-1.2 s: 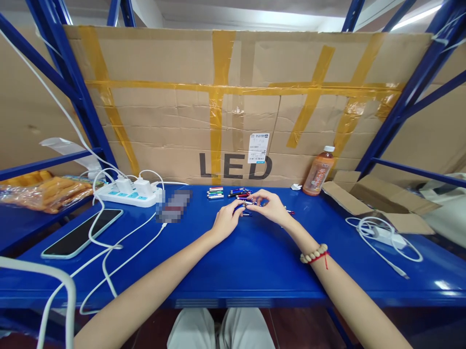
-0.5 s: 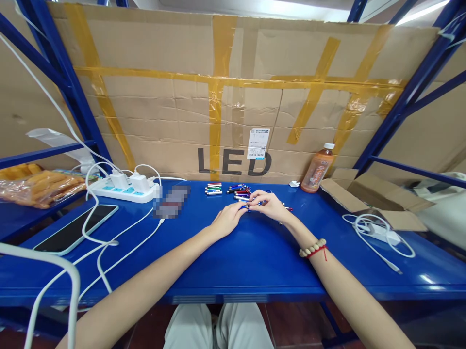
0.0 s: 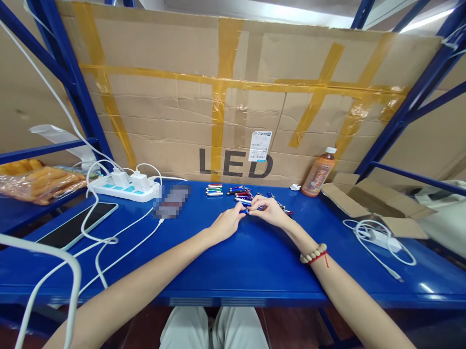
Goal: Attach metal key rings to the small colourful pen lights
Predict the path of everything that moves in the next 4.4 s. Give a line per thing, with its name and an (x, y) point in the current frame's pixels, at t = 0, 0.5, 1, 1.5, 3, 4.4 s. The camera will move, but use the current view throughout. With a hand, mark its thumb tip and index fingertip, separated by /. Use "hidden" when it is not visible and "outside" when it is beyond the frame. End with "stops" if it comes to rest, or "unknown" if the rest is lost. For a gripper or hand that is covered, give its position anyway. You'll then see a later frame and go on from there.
left hand: (245, 214)/(245, 214) (243, 212)/(244, 213) (244, 210)/(251, 202) (236, 201)/(238, 203) (241, 201)/(241, 206) (238, 199)/(239, 198)
right hand: (249, 212)/(251, 213) (247, 210)/(251, 214) (248, 207)/(249, 210) (247, 213)/(246, 212) (249, 197)/(243, 193) (245, 201)/(239, 200)

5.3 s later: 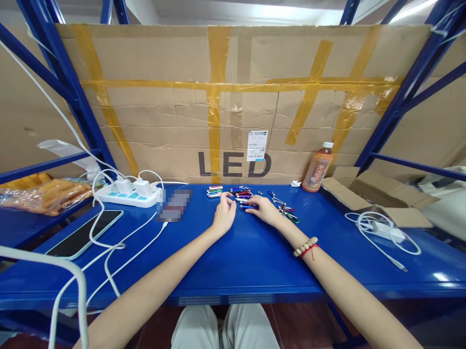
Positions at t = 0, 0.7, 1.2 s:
left hand: (234, 201)/(233, 196) (233, 204)/(234, 198) (239, 210)/(243, 210)
right hand: (246, 210)/(243, 204) (247, 207)/(241, 205) (257, 188)/(255, 194)

